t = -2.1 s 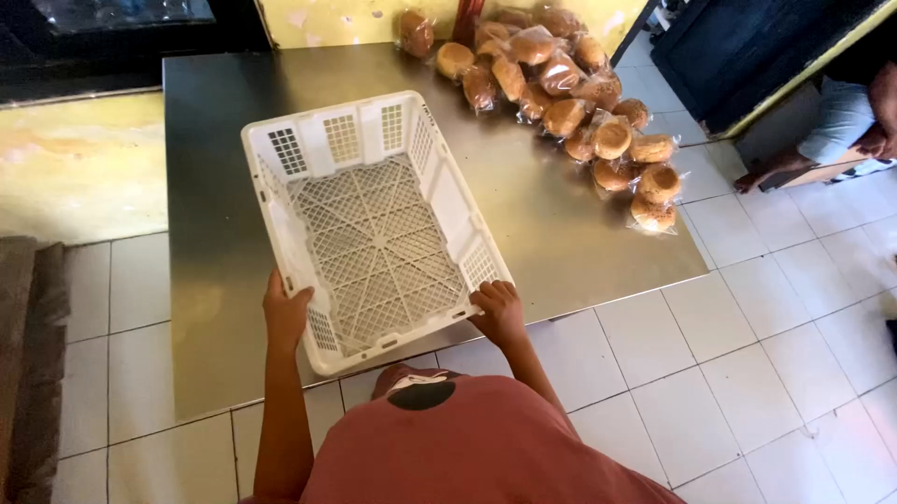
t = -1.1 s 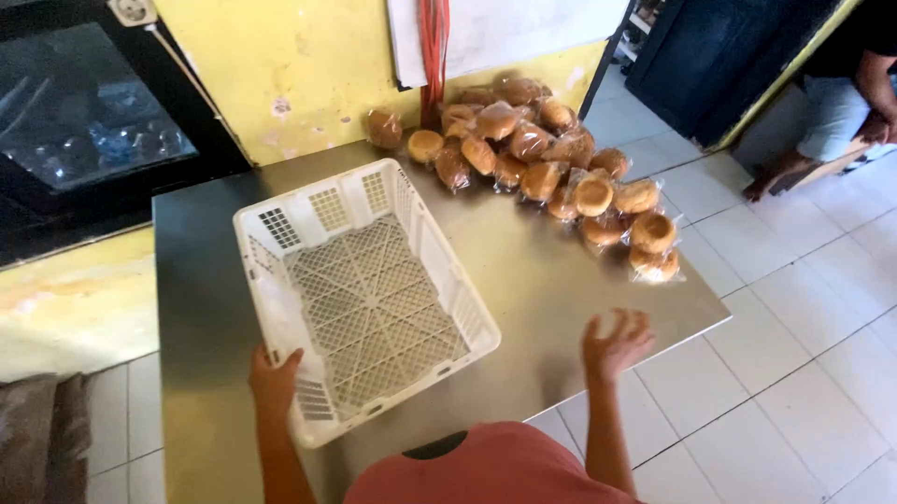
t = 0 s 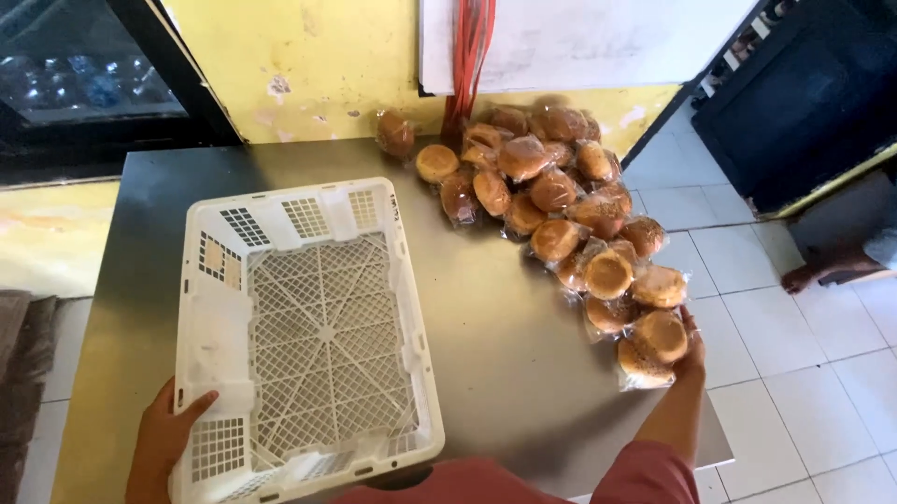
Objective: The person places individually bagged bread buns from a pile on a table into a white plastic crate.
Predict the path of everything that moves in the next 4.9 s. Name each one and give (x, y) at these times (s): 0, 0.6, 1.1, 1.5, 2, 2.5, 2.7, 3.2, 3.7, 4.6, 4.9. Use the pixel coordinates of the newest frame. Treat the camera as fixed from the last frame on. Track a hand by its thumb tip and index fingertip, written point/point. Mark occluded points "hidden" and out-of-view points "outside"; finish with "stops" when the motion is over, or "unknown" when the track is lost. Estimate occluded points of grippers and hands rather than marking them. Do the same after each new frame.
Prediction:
white plastic crate: (311, 340) (301, 347) (300, 340) (294, 338) (281, 330) (227, 326) (209, 336) (191, 350) (189, 356) (142, 408) (142, 408)
bagged bread bun: (660, 336) (559, 312) (494, 367) (494, 367) (494, 367) (494, 367) (494, 367) (494, 367) (434, 355) (228, 432) (222, 444)
bagged bread bun: (607, 314) (505, 302) (443, 344) stops
bagged bread bun: (657, 286) (539, 259) (433, 322) stops
bagged seeded bread bun: (608, 273) (493, 262) (419, 311) stops
bagged seeded bread bun: (643, 365) (562, 341) (536, 345) stops
bagged seeded bread bun: hidden (555, 200) (555, 200) (555, 200) (507, 228) (410, 302) (362, 417) stops
bagged bread bun: hidden (598, 228) (611, 238) (616, 238) (514, 212) (470, 256) (445, 281) (355, 371) stops
left hand: (212, 395)/(191, 378) (207, 405)/(186, 389) (203, 402)/(177, 393) (200, 416)/(178, 399) (174, 403)/(157, 388) (120, 411)/(101, 398) (102, 418)/(87, 400) (95, 430)/(84, 414) (94, 435)/(87, 420) (225, 412)/(222, 366) (231, 394)/(249, 375)
right hand: (693, 312)/(676, 304) (559, 265)/(547, 257) (639, 230)/(639, 233) (635, 200)/(645, 200) (523, 195)/(526, 179) (461, 223)/(461, 209) (463, 233)/(471, 218) (515, 349)/(540, 357) (427, 354)/(473, 351) (255, 411)/(273, 377) (238, 434)/(243, 402)

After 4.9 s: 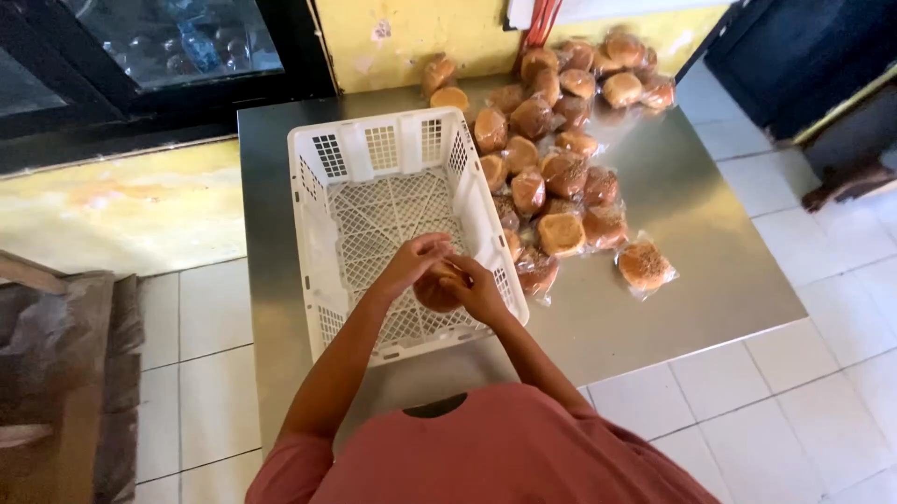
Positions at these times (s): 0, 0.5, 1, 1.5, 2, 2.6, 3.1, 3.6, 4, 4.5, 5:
bagged bread bun: (439, 286) (438, 285) (439, 285) (443, 281) (441, 288) (441, 291) (447, 291) (464, 300) (457, 324) (471, 313) (468, 321)
left hand: (443, 246)/(447, 237) (432, 246)/(439, 236) (430, 238)/(437, 243) (445, 252)/(446, 247) (450, 293)/(452, 260) (449, 292)/(453, 263) (453, 294)/(453, 257) (477, 311)/(468, 284) (464, 321)/(454, 321) (473, 314)/(462, 303) (470, 297)/(451, 280)
right hand: (446, 283)/(446, 257) (450, 274)/(456, 253) (442, 281)/(450, 259) (447, 279)/(452, 254) (466, 265)/(466, 253) (484, 265)/(474, 265) (476, 265)/(478, 255) (524, 253)/(529, 243) (517, 278)/(510, 278) (509, 270)/(518, 263) (523, 290)/(547, 259)

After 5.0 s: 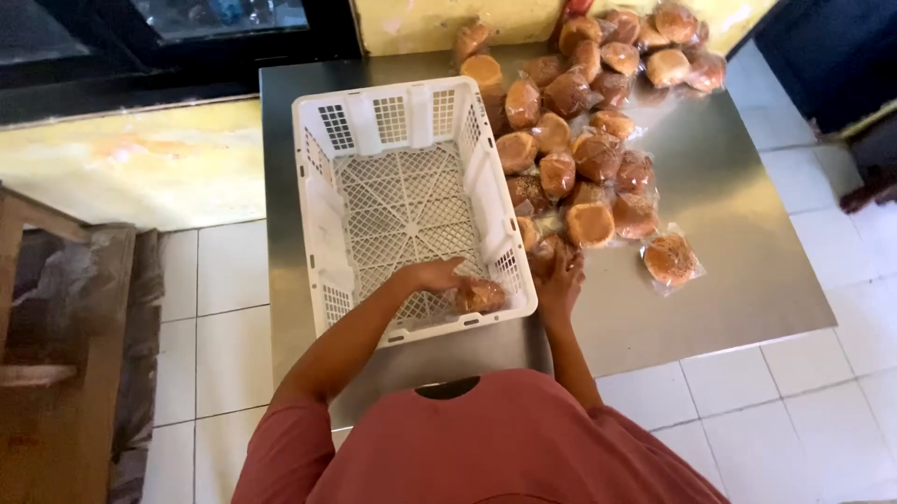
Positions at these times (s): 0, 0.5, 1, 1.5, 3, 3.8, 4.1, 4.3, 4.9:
bagged bread bun: (551, 256) (560, 254) (608, 245) (487, 258) (466, 279) (468, 284) (466, 282) (461, 284) (444, 293)
bagged bread bun: (590, 224) (590, 224) (590, 224) (590, 224) (571, 225) (562, 228) (553, 223) (552, 222) (526, 237)
left hand: (477, 281)/(459, 261) (443, 328)/(430, 290) (405, 314)/(390, 301) (418, 284)/(410, 250) (469, 278)/(459, 269) (472, 283)/(449, 261) (462, 278)/(440, 258) (454, 274)/(434, 262) (380, 267)/(358, 250)
right hand: (532, 279)/(559, 250) (583, 264)/(581, 262) (642, 262)/(621, 237) (540, 239)/(503, 231) (546, 242)/(576, 217) (546, 238)/(584, 208) (551, 222)/(585, 200) (551, 223)/(586, 203) (564, 224)/(547, 211)

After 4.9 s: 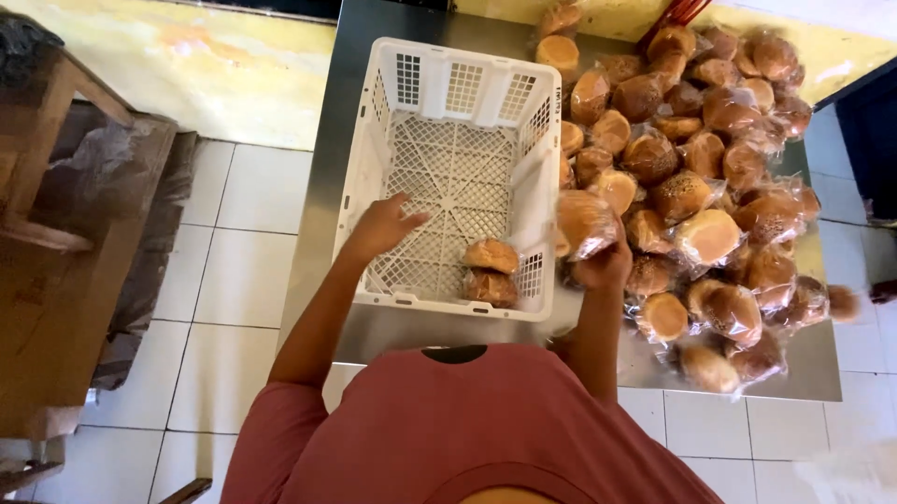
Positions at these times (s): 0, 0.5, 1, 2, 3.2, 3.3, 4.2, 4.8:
bagged bread bun: (584, 224) (522, 236) (497, 218) (495, 233) hidden hidden (480, 211) (480, 211)
bagged seeded bread bun: hidden (601, 261) (601, 261) (593, 253) (507, 207) (499, 205) (453, 174) (443, 156)
left hand: (429, 217)/(408, 195) (511, 254)/(524, 216) (487, 235)/(491, 200) (495, 251)/(495, 219) (485, 170)/(496, 178) (472, 168)/(487, 170) (419, 139)/(427, 137) (398, 131)/(404, 135)
right hand: (618, 223)/(605, 205) (548, 231)/(529, 224) (558, 227)/(553, 221) (565, 263)/(599, 236) (567, 199)/(544, 208) (557, 197)/(541, 197) (493, 158)/(490, 160) (470, 166)/(472, 168)

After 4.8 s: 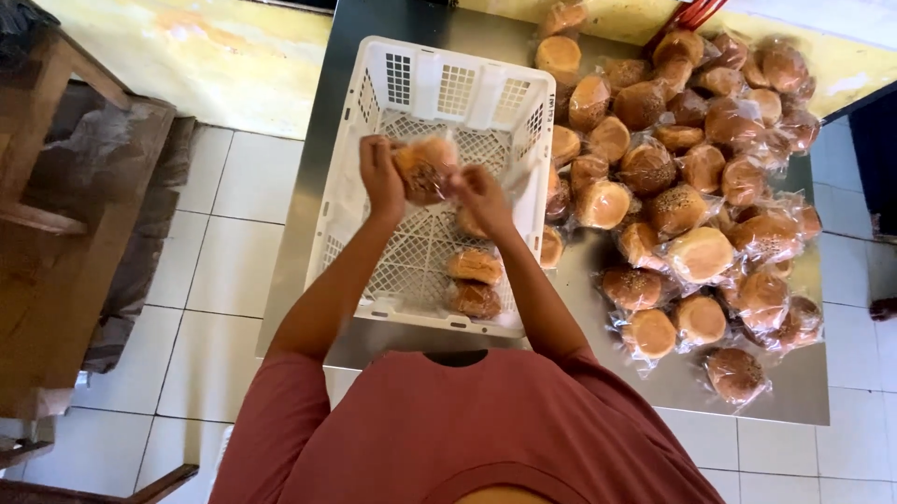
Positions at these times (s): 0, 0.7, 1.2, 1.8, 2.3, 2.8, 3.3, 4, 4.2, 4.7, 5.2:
bagged seeded bread bun: (426, 168) (415, 164) (439, 151) (415, 141) (470, 165) (483, 157) (474, 180) (469, 204) (464, 199) (479, 200) (481, 202)
left hand: (382, 140)/(389, 145) (365, 133)/(370, 143) (389, 153)/(393, 154) (369, 147)/(371, 149) (431, 159)/(436, 166) (467, 222)/(465, 196) (446, 229)/(463, 220) (448, 234)/(453, 232) (459, 207)/(457, 178) (461, 216)/(462, 190) (452, 206)/(449, 188)
right hand: (455, 178)/(458, 179) (460, 183)/(458, 203) (471, 173)/(482, 153) (450, 192)/(473, 145) (477, 192)/(477, 151) (482, 177)/(499, 142) (467, 188)/(478, 161) (463, 213)/(468, 188) (458, 216)/(464, 186) (565, 173)/(569, 165) (532, 234)/(555, 220)

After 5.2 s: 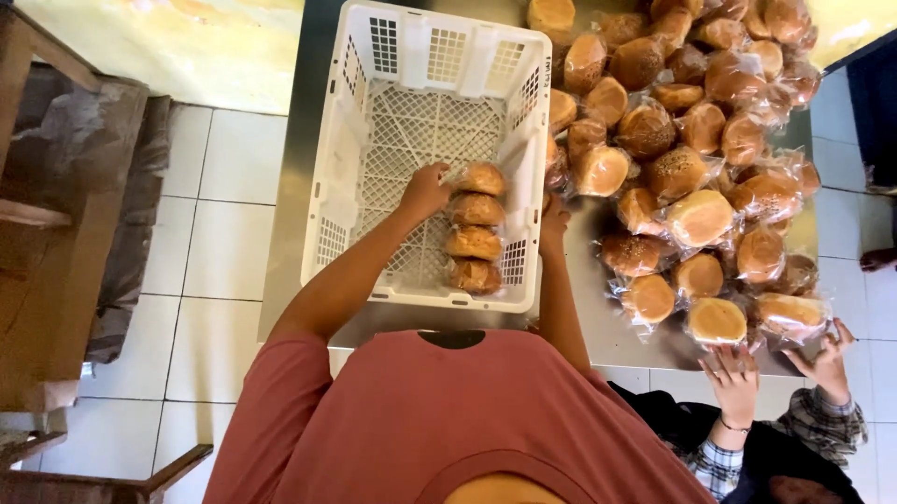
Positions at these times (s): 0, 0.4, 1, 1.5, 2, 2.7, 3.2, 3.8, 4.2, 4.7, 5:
bagged seeded bread bun: (549, 210) (591, 179) (457, 187) (438, 173) (413, 156) (455, 183) (409, 135) (422, 143) (415, 128) (482, 133) (481, 151)
left hand: (449, 185)/(445, 166) (451, 156)/(447, 131) (438, 139)/(449, 137) (405, 124)/(424, 138) (367, 124)/(385, 126) (420, 139)/(432, 151) (348, 118)/(359, 123) (359, 124)/(370, 139) (357, 126)/(368, 138) (427, 138)/(430, 139) (462, 185)/(453, 169)
right hand: (531, 208)/(555, 193) (577, 199)/(607, 190) (490, 157)/(455, 165) (483, 133)/(463, 135) (454, 155)/(454, 175) (491, 149)/(482, 151) (530, 140)/(521, 149) (474, 143)/(473, 170) (440, 179)/(436, 136) (496, 144)/(498, 104) (490, 157)/(487, 129)

